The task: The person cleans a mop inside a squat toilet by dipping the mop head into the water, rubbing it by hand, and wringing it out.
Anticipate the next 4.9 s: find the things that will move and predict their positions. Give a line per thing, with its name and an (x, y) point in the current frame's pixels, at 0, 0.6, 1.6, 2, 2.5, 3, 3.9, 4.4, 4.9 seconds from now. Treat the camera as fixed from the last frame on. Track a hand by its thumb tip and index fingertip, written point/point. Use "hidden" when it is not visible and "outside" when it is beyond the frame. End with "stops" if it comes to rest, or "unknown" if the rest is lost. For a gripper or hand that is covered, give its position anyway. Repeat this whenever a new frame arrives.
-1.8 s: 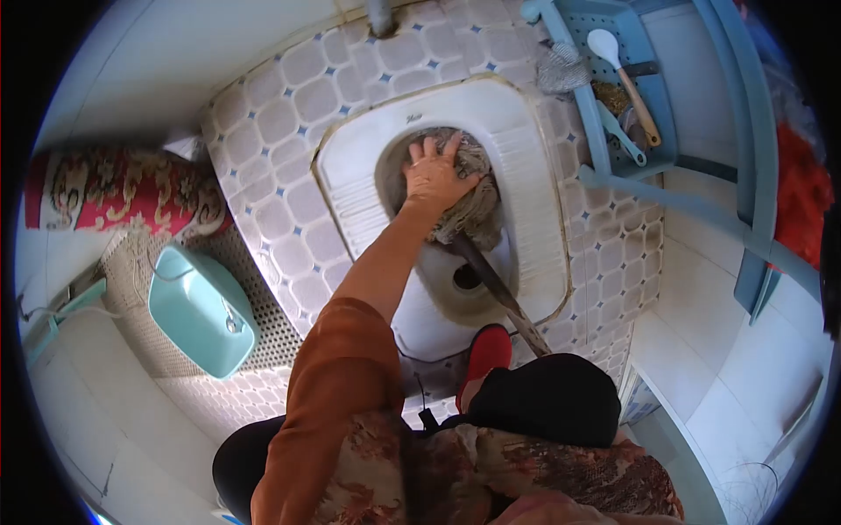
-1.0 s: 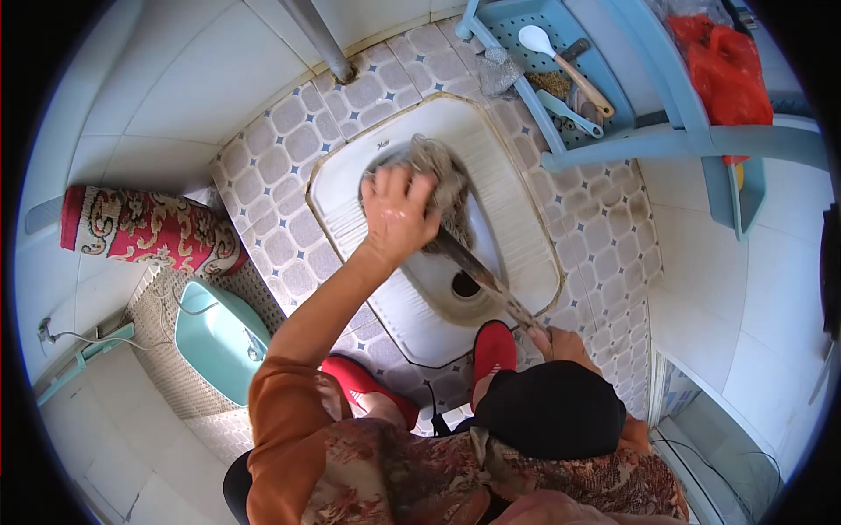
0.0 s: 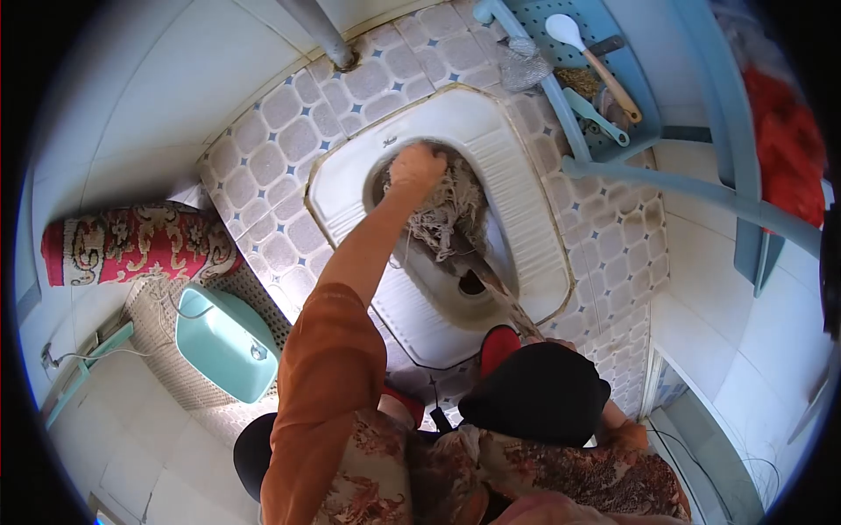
gray string mop with wooden handle: (455, 226) (465, 246) (450, 235) (445, 237) (458, 218) (477, 220) (490, 196) (493, 178) (473, 206)
left hand: (442, 157)/(429, 161) (452, 235)/(457, 192) (422, 208)/(399, 189) (385, 162)/(383, 141) (404, 243)/(424, 279) (394, 196)/(436, 178) (331, 149)/(419, 123) (370, 176)/(430, 148) (361, 175)/(398, 144)
right hand: (529, 345)/(541, 344) (539, 349)/(533, 375) (521, 355)/(528, 347) (543, 351)/(554, 344) (576, 386)/(583, 387) (577, 384)/(584, 386) (583, 390)/(590, 393) (576, 386)/(583, 391) (575, 389)/(581, 393)

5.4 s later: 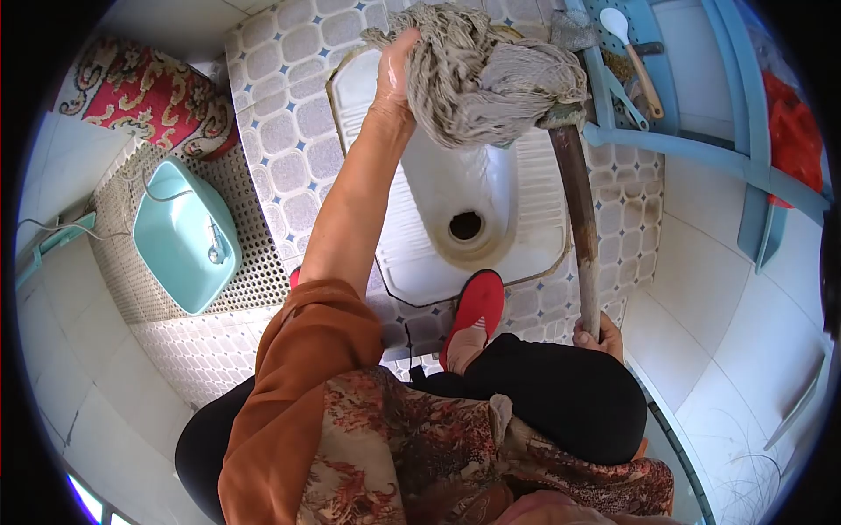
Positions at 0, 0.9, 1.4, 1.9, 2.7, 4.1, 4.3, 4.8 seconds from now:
gray string mop with wooden handle: (513, 89) (518, 139) (495, 95) (465, 141) (474, 130) (467, 122) (474, 126) (479, 118)
left hand: (421, 28)/(449, 28) (498, 210)/(494, 184) (441, 62)/(441, 42) (431, 107)/(406, 98) (480, 96)/(468, 86) (475, 91)/(464, 79) (478, 89)/(463, 80) (475, 163)/(485, 143)
right hand: (579, 332)/(578, 331) (596, 287)/(606, 284) (602, 309)/(610, 309) (558, 313)/(567, 320) (541, 289)/(539, 316) (532, 280)/(539, 297) (530, 283)/(539, 296) (529, 294)/(546, 298)

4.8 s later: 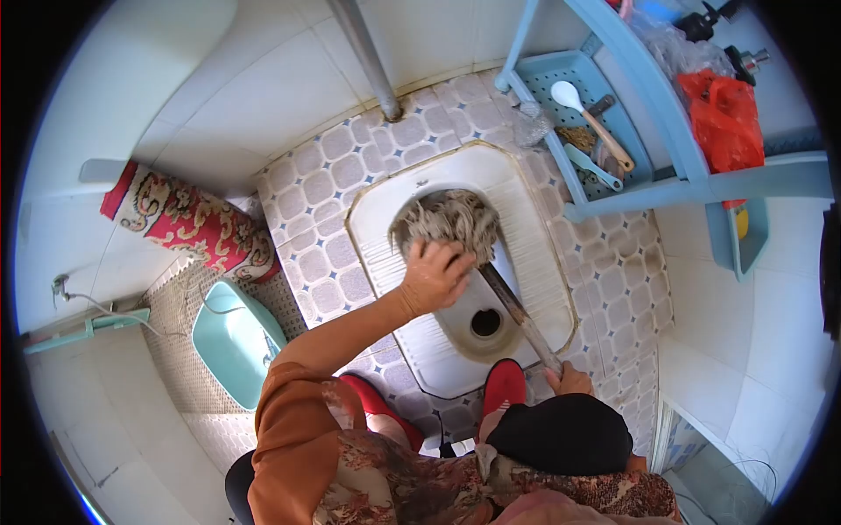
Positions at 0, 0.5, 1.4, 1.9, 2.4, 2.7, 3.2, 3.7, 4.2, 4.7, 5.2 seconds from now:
gray string mop with wooden handle: (467, 234) (472, 242) (473, 247) (467, 236) (466, 239) (469, 241) (465, 233) (464, 235) (467, 239) (472, 253) (470, 240)
left hand: (466, 274)/(468, 258) (479, 238)/(460, 214) (479, 235)/(472, 225) (451, 227)/(435, 220) (449, 207)/(437, 198) (463, 216)/(452, 211) (470, 254)/(451, 209) (457, 200)/(448, 201) (462, 205)/(450, 202) (456, 269)/(457, 245) (459, 205)/(446, 204)
right hand: (543, 372)/(562, 372) (549, 369)/(568, 371) (534, 363)/(552, 362) (533, 365)/(552, 363) (530, 361)/(548, 364) (529, 359)/(547, 363) (539, 358)/(560, 360) (535, 361)/(553, 365) (539, 357)/(557, 360) (535, 367)/(553, 359) (533, 365)/(550, 359)

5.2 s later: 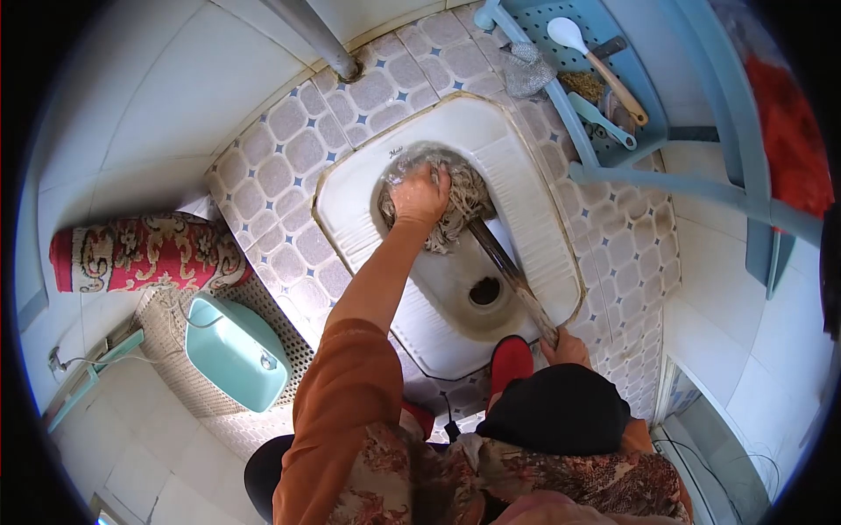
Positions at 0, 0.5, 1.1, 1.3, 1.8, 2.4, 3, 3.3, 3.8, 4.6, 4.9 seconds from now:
gray string mop with wooden handle: (460, 210) (461, 210) (466, 207) (461, 209) (462, 213) (452, 203) (449, 217) (470, 195) (457, 208) (435, 244) (440, 227)
left hand: (443, 171)/(427, 170) (445, 178)/(436, 171) (457, 203)/(439, 197) (451, 192)/(438, 184) (455, 186)/(440, 184) (449, 229)/(410, 185) (445, 247)/(449, 234) (400, 207)/(443, 205) (371, 186)/(393, 172) (420, 242)/(395, 208) (427, 229)/(421, 220)
right hand: (540, 341)/(556, 333) (539, 338)/(554, 331) (536, 342)/(554, 337) (534, 340)/(553, 332) (542, 351)/(547, 343) (531, 337)/(538, 335) (551, 368)/(558, 360) (577, 389)/(585, 380) (591, 354)/(587, 367) (434, 213)/(434, 191) (441, 236)/(443, 224)

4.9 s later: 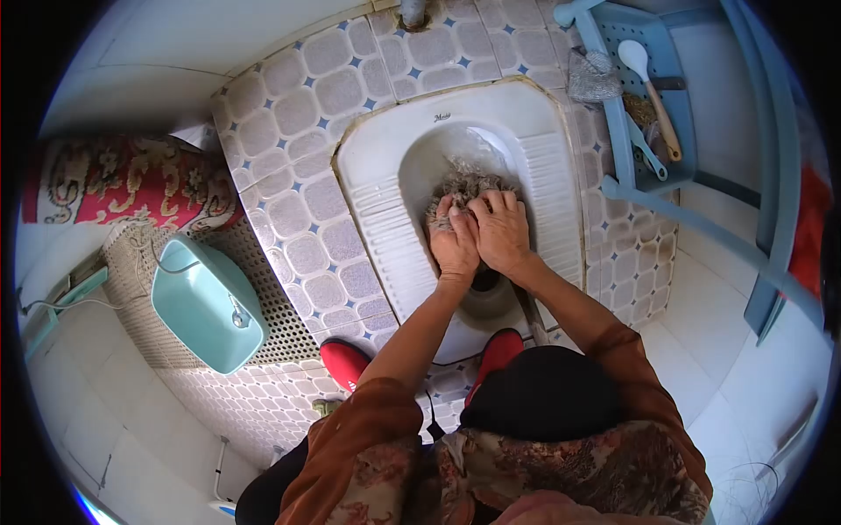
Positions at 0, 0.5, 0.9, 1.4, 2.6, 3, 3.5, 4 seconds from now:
gray string mop with wooden handle: (470, 207) (486, 229) (486, 220) (503, 226) (495, 205) (487, 199) (495, 241) (494, 229)
left hand: (459, 207)/(451, 195) (459, 156)/(453, 182) (471, 155)/(454, 132) (483, 173)/(430, 145) (478, 202)/(460, 212) (454, 187)/(467, 189) (504, 209)/(442, 185) (492, 183)/(479, 157)
right hand: (469, 217)/(474, 204) (475, 168)/(479, 175) (477, 159)/(474, 148) (535, 308)/(562, 285) (540, 322)/(554, 297) (534, 316)/(551, 290) (529, 343)/(533, 331) (530, 322)/(544, 302)

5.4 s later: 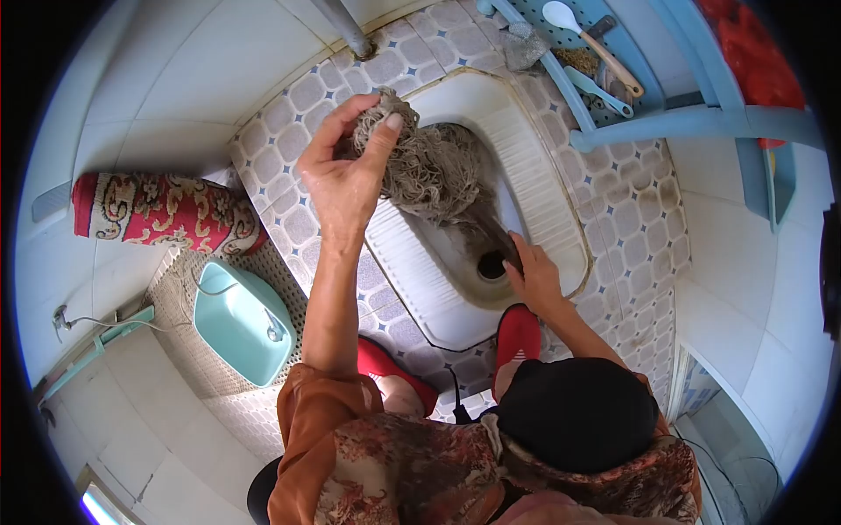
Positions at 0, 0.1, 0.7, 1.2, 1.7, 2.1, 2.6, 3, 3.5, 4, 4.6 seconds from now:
gray string mop with wooden handle: (444, 181) (439, 185) (464, 201) (464, 192) (473, 192) (495, 199) (536, 216) (527, 187) (528, 164) (499, 177) (496, 190)
left hand: (399, 121)/(377, 96) (407, 124)/(381, 93) (453, 170)/(459, 151) (442, 161)/(454, 138) (418, 209)/(428, 226) (415, 178)/(482, 159) (460, 194)/(509, 168) (456, 154)/(520, 145) (461, 134)/(455, 131) (468, 163)/(491, 153) (447, 186)/(500, 165)
right hand: (509, 265)/(516, 232) (511, 277)/(515, 244) (507, 272)/(516, 241) (497, 252)/(511, 238) (523, 274)/(533, 264) (546, 303)/(558, 292) (590, 173)/(550, 172) (512, 61)/(494, 64) (451, 87)/(466, 60) (449, 40)/(446, 45) (453, 79)/(448, 80)

